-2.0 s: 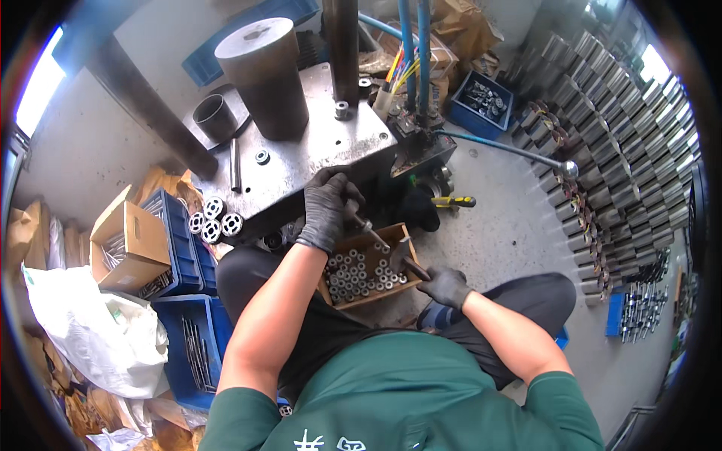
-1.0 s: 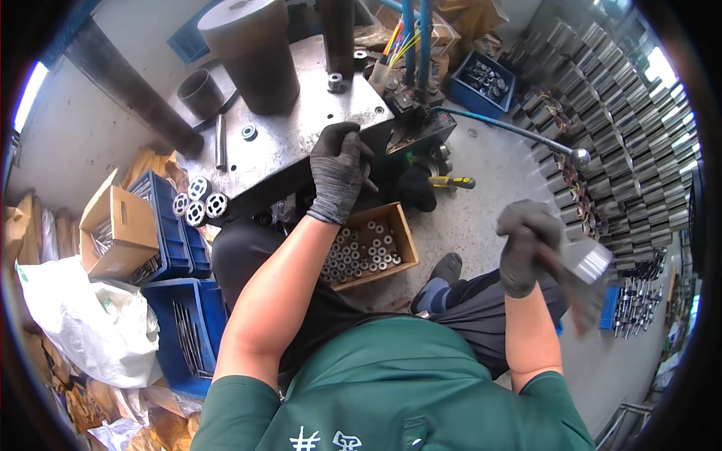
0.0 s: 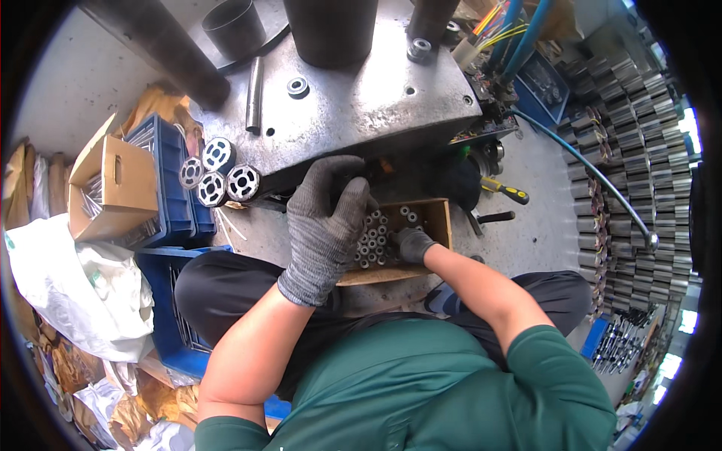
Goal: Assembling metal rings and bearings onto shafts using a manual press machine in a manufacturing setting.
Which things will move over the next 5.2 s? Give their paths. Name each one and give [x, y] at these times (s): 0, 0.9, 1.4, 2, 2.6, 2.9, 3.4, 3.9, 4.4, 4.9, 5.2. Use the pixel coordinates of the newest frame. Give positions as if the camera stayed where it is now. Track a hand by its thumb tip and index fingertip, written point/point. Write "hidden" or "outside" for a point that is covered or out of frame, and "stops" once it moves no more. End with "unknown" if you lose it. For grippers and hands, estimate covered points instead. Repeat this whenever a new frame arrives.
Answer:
slotted metal ring: hidden [278, 264] [231, 235] hidden outside outside stops
steel shaft: hidden [300, 265] [300, 249] hidden outside outside stops
thin steel push rod: hidden hidden hidden hidden hidden hidden hidden hidden [182, 322] [94, 133] hidden
blue lever with ball knob: [592, 169] [592, 169] [592, 169] [582, 160] [577, 155] [574, 154] [565, 145] [570, 150] [573, 159] [603, 119] [598, 110]
left hand: [361, 178]/[357, 163] [271, 237]/[274, 210] [212, 213]/[230, 185] unknown
right hand: [394, 248]/[390, 237] [336, 231]/[338, 216] [468, 238]/[465, 217] [601, 215]/[603, 163] [594, 221]/[596, 172] [596, 226]/[597, 203] [608, 202]/[604, 168] [609, 209]/[605, 183] [615, 199]/[615, 177] unknown

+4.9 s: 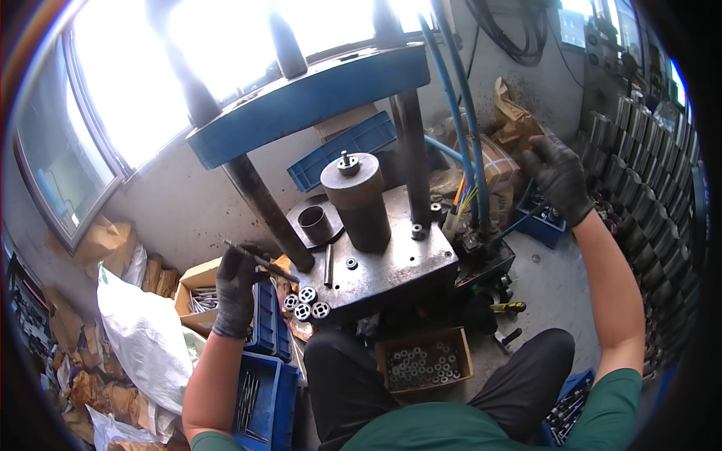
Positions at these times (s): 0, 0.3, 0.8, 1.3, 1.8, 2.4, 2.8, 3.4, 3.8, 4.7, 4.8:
thin steel push rod: [262, 262] [297, 173] [309, 152] [317, 126] [328, 120] [332, 119] [329, 122] [329, 124] [330, 127] [330, 130] [321, 132]
blue lever with ball knob: [525, 219] [526, 213] [530, 212] [528, 215] [527, 220] [531, 277] [529, 266] [531, 276] [529, 265] [531, 269] [525, 262]
left hand: [250, 255]/[253, 250] [282, 167]/[285, 164] [326, 165]/[321, 158] [332, 134]/[324, 132] [338, 133]/[332, 129] [342, 129]/[334, 123] [338, 132]/[332, 127] [341, 134]/[331, 129] [342, 139]/[331, 133] [340, 143]/[334, 139] [340, 146]/[333, 142]
right hand: [531, 154]/[533, 143] [520, 151]/[528, 139] [522, 158]/[529, 152] [521, 162]/[531, 157] [526, 167]/[535, 163] [548, 331]/[545, 315] [551, 304]/[548, 288] [551, 333]/[550, 321] [552, 313]/[548, 300] [553, 317]/[548, 300] [552, 299]/[548, 284]

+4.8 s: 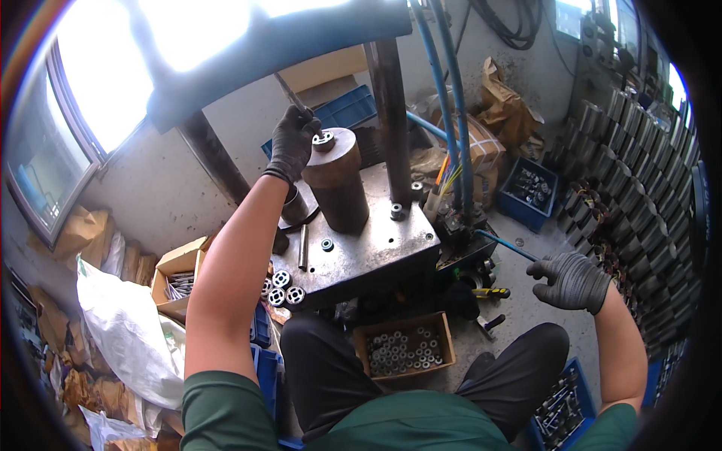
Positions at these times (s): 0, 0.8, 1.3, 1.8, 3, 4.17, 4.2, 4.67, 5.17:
slotted metal ring: [324, 141] [324, 141] [358, 155] [469, 310] [488, 292] hidden hidden hidden hidden
thin steel push rod: [298, 105] [323, 251] stops
blue lever with ball knob: [514, 249] [514, 245] [533, 246] stops
thick round steel die block: [329, 157] [329, 157] [329, 157] [329, 157] [329, 157] [329, 157] [329, 157] [328, 155] [276, 144]
left hand: [319, 121]/[312, 117] [322, 205]/[311, 192] [365, 165]/[351, 133] [420, 283]/[421, 261] [454, 312]/[453, 309] [341, 208]/[317, 176] [336, 203]/[314, 169] [338, 183]/[321, 156] [311, 162]/[274, 163]
right hand: [541, 290]/[538, 274] [539, 265]/[538, 249] [468, 272]/[459, 260] [479, 305]/[468, 286] [491, 293]/[491, 291] [509, 277]/[511, 278] [513, 278]/[516, 279] [429, 268]/[433, 258] [359, 172]/[351, 177]

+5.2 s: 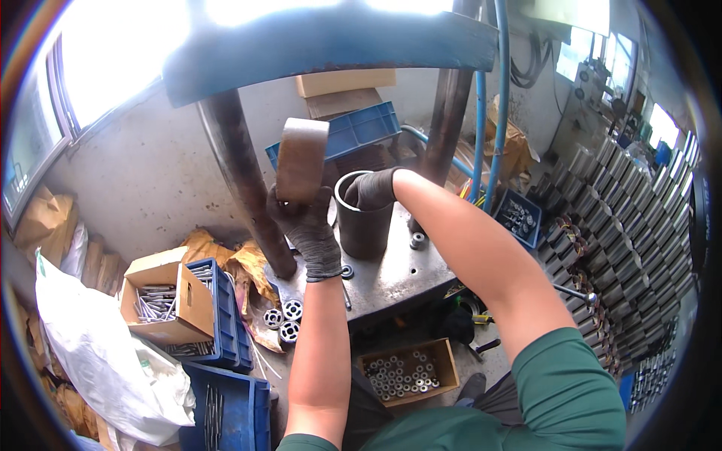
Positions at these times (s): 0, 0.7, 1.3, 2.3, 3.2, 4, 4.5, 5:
steel shaft: hidden [362, 183] [451, 302] [369, 273] [351, 279] stops
thick round steel die block: [301, 160] [309, 170] [352, 180] stops
slotted metal ring: hidden hidden hidden [262, 315] [246, 319] [260, 314] [260, 298] [258, 298]
left hand: [334, 187]/[282, 180] [327, 198]/[285, 186] [350, 213]/[339, 178] [206, 434]/[201, 430] [253, 315]/[257, 306] [252, 311]/[255, 314] [261, 293]/[259, 298] [257, 302]/[253, 301]
right hand: [361, 198]/[351, 203] [376, 165]/[373, 164] [485, 286]/[467, 290] [382, 288]/[375, 278] [463, 309]/[458, 302] [450, 318]/[450, 298] [454, 316]/[454, 310] [459, 299]/[453, 292]

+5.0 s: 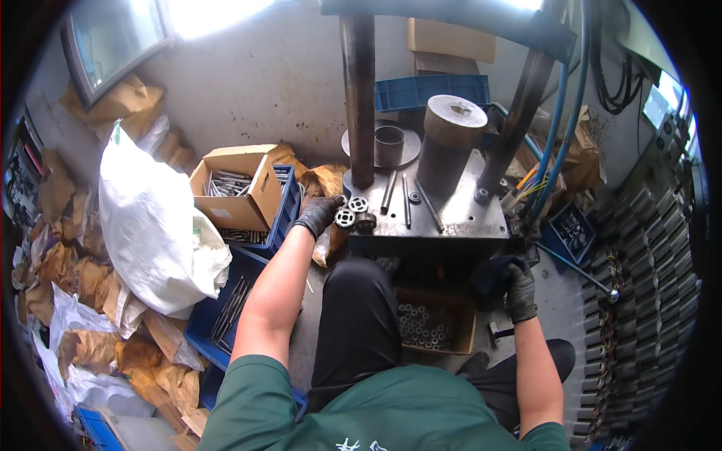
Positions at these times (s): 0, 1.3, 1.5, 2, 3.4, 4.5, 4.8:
slotted metal ring: [338, 202] [485, 278] hidden hidden [498, 282] [514, 296] [520, 300]
dark blue cloth: [493, 278] [514, 279] [492, 278] [493, 279] [511, 274] [504, 264] [502, 265]
left hand: [336, 205]/[332, 204] [488, 283]/[486, 271] [510, 281]/[503, 276] [511, 282]/[510, 275] [497, 289]/[496, 278] [487, 276]/[490, 279] [517, 295]/[517, 293]
right hand: [511, 266]/[508, 259] [535, 275]/[522, 268] [514, 273]/[513, 267] [504, 275]/[499, 268] [514, 275]/[505, 270] [501, 279]/[506, 266] [506, 272]/[510, 266]

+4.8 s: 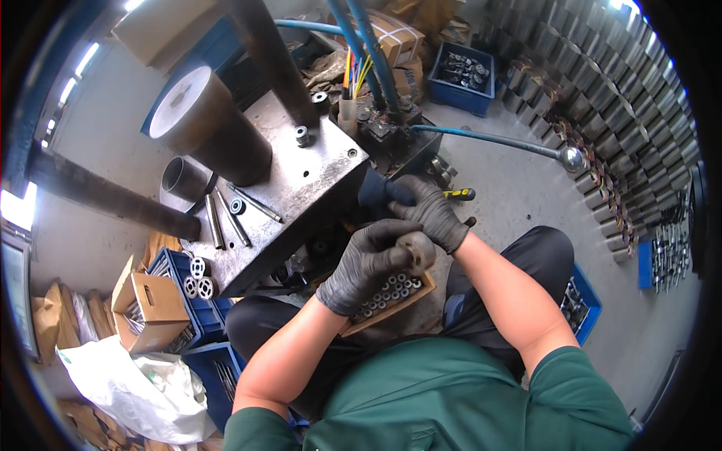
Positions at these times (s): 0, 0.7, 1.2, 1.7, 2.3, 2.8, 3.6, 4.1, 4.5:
slotted metal ring: [415, 253] [385, 223] [391, 211] [388, 220] [384, 231] hidden hidden [386, 232] [388, 232]
dark blue cloth: [381, 193] [390, 196] [396, 193] [378, 208] [393, 190] [386, 204] [374, 207] [382, 205] [381, 202]
left hand: [406, 250]/[413, 230] [381, 237]/[372, 216] [379, 223]/[370, 201] [390, 231]/[373, 204] [399, 250]/[381, 213] [395, 238]/[376, 210] [367, 216]/[376, 206] [403, 237]/[383, 212] [411, 242]/[389, 213]
right hand: [391, 199]/[394, 185] [391, 202]/[390, 185] [401, 198]/[396, 183] [391, 211]/[376, 187] [403, 187]/[405, 176] [391, 200]/[382, 195] [380, 215]/[385, 191] [397, 199]/[389, 197] [379, 219]/[384, 201]

